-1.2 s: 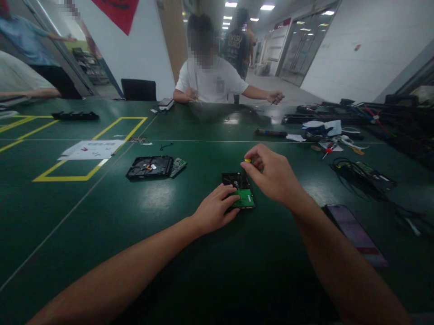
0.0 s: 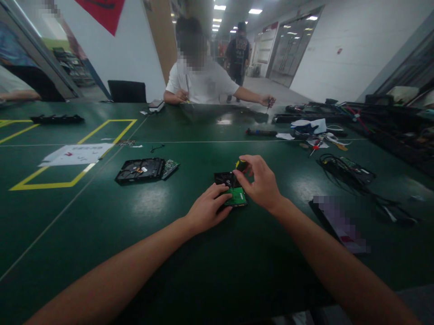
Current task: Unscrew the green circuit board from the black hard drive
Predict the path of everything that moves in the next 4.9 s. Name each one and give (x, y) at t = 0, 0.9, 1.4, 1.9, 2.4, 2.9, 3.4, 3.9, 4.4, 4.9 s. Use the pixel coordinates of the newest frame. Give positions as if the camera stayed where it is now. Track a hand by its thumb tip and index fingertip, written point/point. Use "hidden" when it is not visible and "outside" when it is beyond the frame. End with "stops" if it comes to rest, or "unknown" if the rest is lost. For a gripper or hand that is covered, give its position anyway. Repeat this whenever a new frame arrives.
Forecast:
right hand: (239, 171)/(239, 159) (240, 179)/(245, 161) (240, 179)/(242, 160) (241, 179)/(247, 158) (239, 178)/(245, 161) (238, 179)/(244, 161) (241, 178)/(248, 157) (239, 180)/(245, 159) stops

